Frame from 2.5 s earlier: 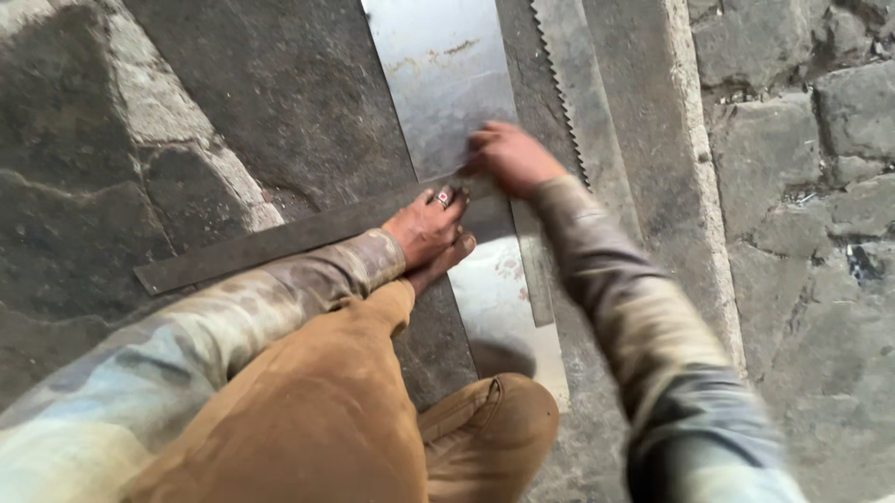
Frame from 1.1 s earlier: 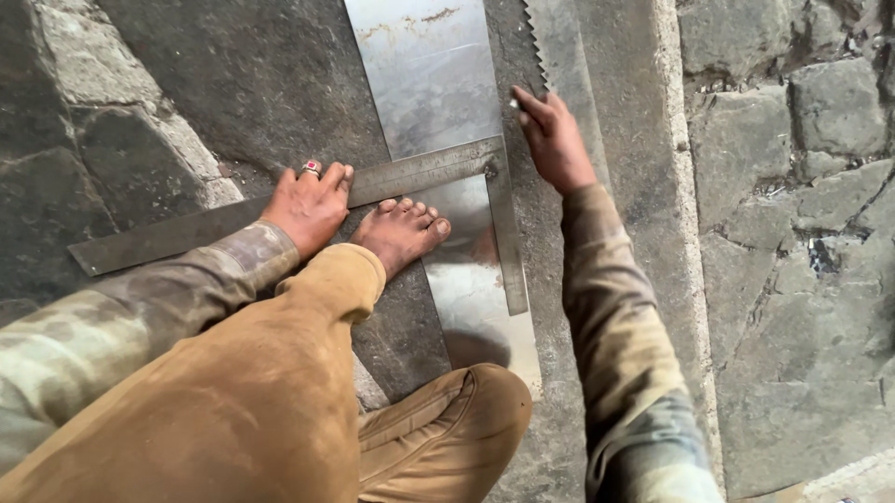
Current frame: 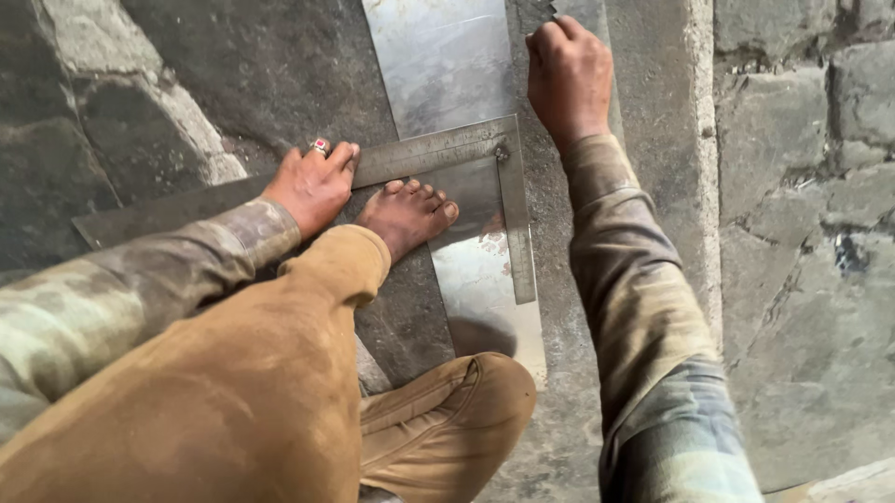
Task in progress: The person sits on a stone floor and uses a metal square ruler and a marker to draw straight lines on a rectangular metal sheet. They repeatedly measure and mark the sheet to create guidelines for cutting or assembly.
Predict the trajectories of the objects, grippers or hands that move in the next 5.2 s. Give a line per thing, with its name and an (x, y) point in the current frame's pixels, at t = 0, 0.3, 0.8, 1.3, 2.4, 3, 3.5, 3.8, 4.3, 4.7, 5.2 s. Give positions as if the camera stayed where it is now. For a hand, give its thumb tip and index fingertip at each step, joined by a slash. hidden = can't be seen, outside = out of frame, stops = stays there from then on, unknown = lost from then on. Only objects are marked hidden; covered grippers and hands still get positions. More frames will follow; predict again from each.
L-shaped metal square ruler: (368, 166) (367, 164) (368, 161) (361, 174) (380, 227) (403, 214) (400, 212) (400, 210) (400, 212) (404, 212) (387, 224)
small thin marker: (554, 13) (474, 114) (546, 24) hidden hidden hidden hidden hidden hidden hidden hidden
left hand: (337, 183)/(351, 149) (338, 181)/(352, 147) (337, 183)/(348, 143) (328, 210)/(342, 161) (365, 245)/(374, 219) (504, 259)/(517, 246) (508, 258)/(518, 244) (514, 256)/(521, 240) (512, 253)/(523, 240) (511, 255)/(523, 246) (439, 260)/(442, 246)
right hand: (513, 59)/(514, 69) (476, 117)/(474, 109) (529, 47)/(531, 52) (501, 289)/(537, 266) (506, 317)/(533, 309) (508, 333)/(533, 321) (508, 328)/(532, 322) (508, 329)/(533, 323) (507, 330)/(533, 325) (513, 329)/(536, 321) (500, 193)/(489, 185)

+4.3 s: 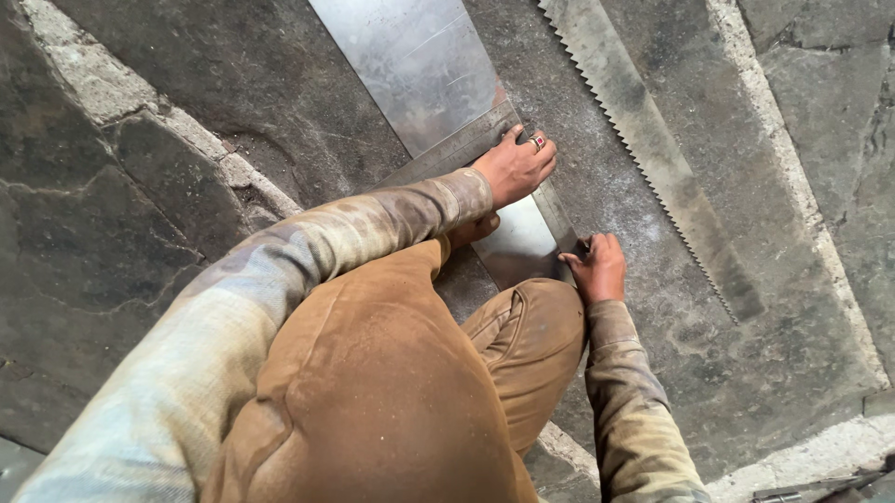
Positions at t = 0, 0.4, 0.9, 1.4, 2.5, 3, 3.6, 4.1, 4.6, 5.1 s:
L-shaped metal square ruler: (417, 170) (419, 169) (400, 181) (468, 143) (422, 120) (460, 136) (453, 144) (445, 127) (440, 122) (436, 117)
left hand: (536, 173)/(544, 156) (533, 174)/(544, 161) (459, 200)/(460, 186) (427, 195)/(444, 172) (323, 99)/(354, 47) (355, 9)/outside (325, 4)/outside (324, 2)/outside (320, 0)/outside (316, 2)/outside
right hand: (560, 257)/(586, 243) (566, 255)/(589, 240) (498, 111)/(484, 107) (615, 127)/(614, 123) (575, 269)/(559, 278) (655, 371)/(650, 345) (539, 276)/(558, 256) (509, 243)/(539, 222) (508, 238)/(535, 213) (510, 237)/(538, 212)

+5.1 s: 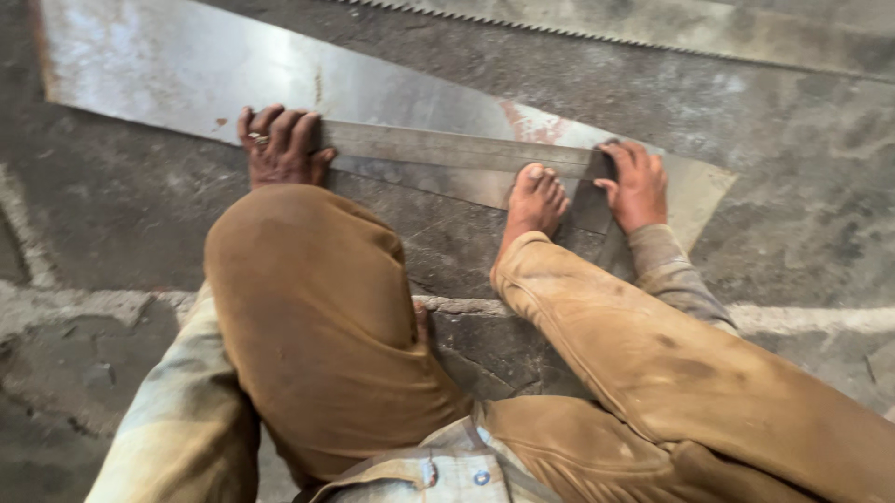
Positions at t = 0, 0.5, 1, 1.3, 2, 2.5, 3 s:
right hand: (597, 184)/(606, 147) (599, 185)/(607, 148) (600, 184)/(608, 147) (599, 184)/(608, 147) (600, 184)/(610, 148) (602, 186)/(611, 148) (572, 142)/(559, 119)

